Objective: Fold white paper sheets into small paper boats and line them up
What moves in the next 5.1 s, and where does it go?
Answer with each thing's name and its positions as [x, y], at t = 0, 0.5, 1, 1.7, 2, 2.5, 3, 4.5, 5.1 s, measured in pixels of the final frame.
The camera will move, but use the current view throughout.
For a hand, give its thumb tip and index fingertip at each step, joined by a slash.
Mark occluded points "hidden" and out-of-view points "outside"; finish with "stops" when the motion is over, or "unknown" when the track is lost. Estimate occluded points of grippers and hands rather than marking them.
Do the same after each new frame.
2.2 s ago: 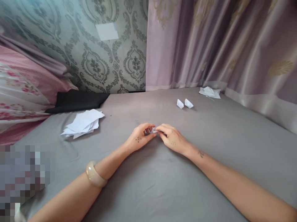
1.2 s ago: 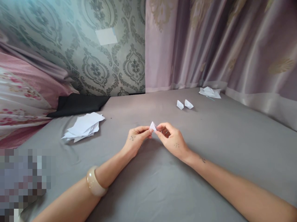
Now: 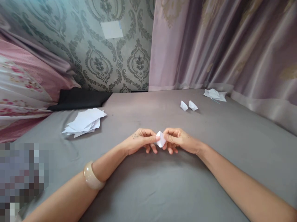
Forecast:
folded white paper boat: [161, 139] [159, 131] [158, 134] [160, 131] [160, 137] [158, 128] [156, 134] [156, 136] [156, 136]
left hand: [161, 138]/[159, 143] [160, 134]/[157, 131] [159, 131]/[156, 129] [158, 131]/[157, 132] [160, 134]/[158, 137] [158, 128]/[153, 135] [158, 129]/[155, 130] [159, 136]/[161, 135] [159, 137]/[159, 137]
right hand: [164, 136]/[163, 142] [160, 132]/[162, 134] [158, 133]/[157, 132] [156, 134]/[156, 131] [159, 132]/[158, 135] [157, 129]/[158, 136] [155, 133]/[160, 141] [161, 135]/[157, 134] [161, 136]/[157, 136]

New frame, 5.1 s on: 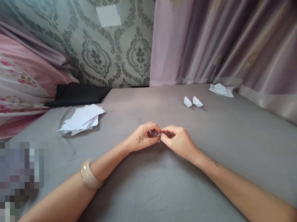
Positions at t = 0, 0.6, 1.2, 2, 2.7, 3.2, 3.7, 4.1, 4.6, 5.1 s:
folded white paper boat: [157, 136] [160, 139] [158, 139] [158, 137] [157, 136] [157, 135] [158, 132] [159, 128] [160, 128] [159, 131]
left hand: [161, 137]/[160, 137] [163, 144]/[159, 140] [161, 144]/[159, 139] [157, 138]/[155, 135] [152, 139]/[153, 139] [154, 138]/[153, 139] [159, 135]/[156, 132] [157, 134]/[155, 133] [158, 132]/[155, 131] [155, 129]/[156, 127]
right hand: [163, 135]/[158, 135] [164, 138]/[159, 138] [162, 138]/[160, 140] [165, 131]/[161, 132] [163, 138]/[162, 140] [163, 138]/[162, 140] [161, 135]/[161, 135] [164, 134]/[161, 133] [162, 132]/[161, 133] [167, 135]/[159, 136]

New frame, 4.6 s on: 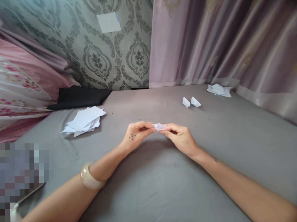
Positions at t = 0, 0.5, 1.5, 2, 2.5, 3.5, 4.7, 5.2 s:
folded white paper boat: [159, 128] [158, 131] [157, 133] [157, 134] [157, 134] [155, 132] [156, 130] [155, 126]
left hand: [157, 131]/[155, 131] [154, 129]/[156, 127] [157, 132]/[157, 132] [159, 134]/[160, 135] [159, 133]/[159, 133] [157, 126]/[156, 130] stops
right hand: [162, 131]/[160, 132] [166, 134]/[159, 136] [160, 138]/[158, 139] [161, 135]/[157, 139] [159, 134]/[158, 139] [158, 133]/[156, 135] [159, 132]/[161, 131] [156, 131]/[158, 137]

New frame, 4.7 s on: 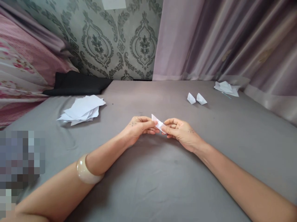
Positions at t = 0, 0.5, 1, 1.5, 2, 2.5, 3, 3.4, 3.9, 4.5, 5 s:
folded white paper boat: [158, 125] [158, 121] [160, 124] [160, 128] [161, 124] [159, 124] [158, 131] [159, 135] [160, 136] [161, 138] [159, 134]
left hand: [159, 122]/[158, 125] [162, 124]/[158, 127] [162, 122]/[158, 131] [161, 123]/[159, 132] [160, 119]/[159, 123] [160, 124]/[160, 121] [155, 127]/[161, 126] [158, 127]/[158, 134] [158, 127]/[153, 136] [160, 130]/[160, 137] [155, 125]/[157, 129]
right hand: [162, 127]/[163, 127] [160, 126]/[160, 133] [159, 129]/[160, 136] [161, 132]/[161, 140] [161, 129]/[162, 140] [160, 131]/[158, 134] [161, 132]/[159, 139] [160, 130]/[162, 141] [159, 128]/[159, 133] [160, 127]/[160, 131] [160, 129]/[157, 125]

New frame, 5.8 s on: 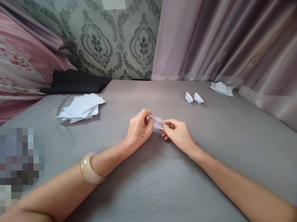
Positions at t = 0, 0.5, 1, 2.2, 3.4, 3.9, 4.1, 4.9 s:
folded white paper boat: [156, 122] [159, 123] [160, 125] [159, 129] [159, 127] [158, 128] [158, 127] [171, 109]
left hand: [149, 120]/[153, 116] [151, 124]/[152, 127] [153, 122]/[154, 128] [158, 126]/[159, 124] [158, 128]/[159, 132] [156, 132]/[157, 132] [155, 130]/[156, 131] [150, 121]/[155, 113]
right hand: [162, 125]/[159, 125] [167, 124]/[163, 120] [167, 124]/[162, 127] [164, 131]/[164, 131] [161, 131]/[158, 134] [161, 132]/[157, 132] [163, 133]/[159, 131] [176, 116]/[173, 118]

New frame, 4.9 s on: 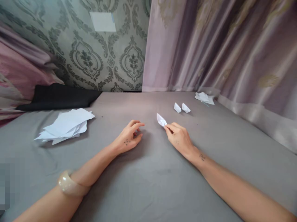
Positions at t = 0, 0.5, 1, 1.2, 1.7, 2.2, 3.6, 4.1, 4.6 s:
folded white paper boat: [161, 121] [169, 107] stops
white paper sheet: [71, 121] [71, 121] [71, 121] [71, 121] [71, 121] [71, 121] [76, 116] [68, 104] [161, 147]
left hand: [142, 134]/[146, 126] [142, 135]/[146, 130] [142, 135]/[147, 130] [142, 135]/[146, 130] [142, 135]/[146, 130] [142, 135]/[146, 130] [87, 123]/[78, 117] [73, 107]/[75, 108] [155, 132]/[155, 132]
right hand: [167, 128]/[164, 129] [172, 112]/[170, 114] [172, 111]/[171, 111] [172, 114]/[172, 112] [173, 113]/[169, 112] [172, 113]/[170, 112] [157, 140]/[154, 138] [158, 139]/[153, 139] [165, 134]/[157, 133]

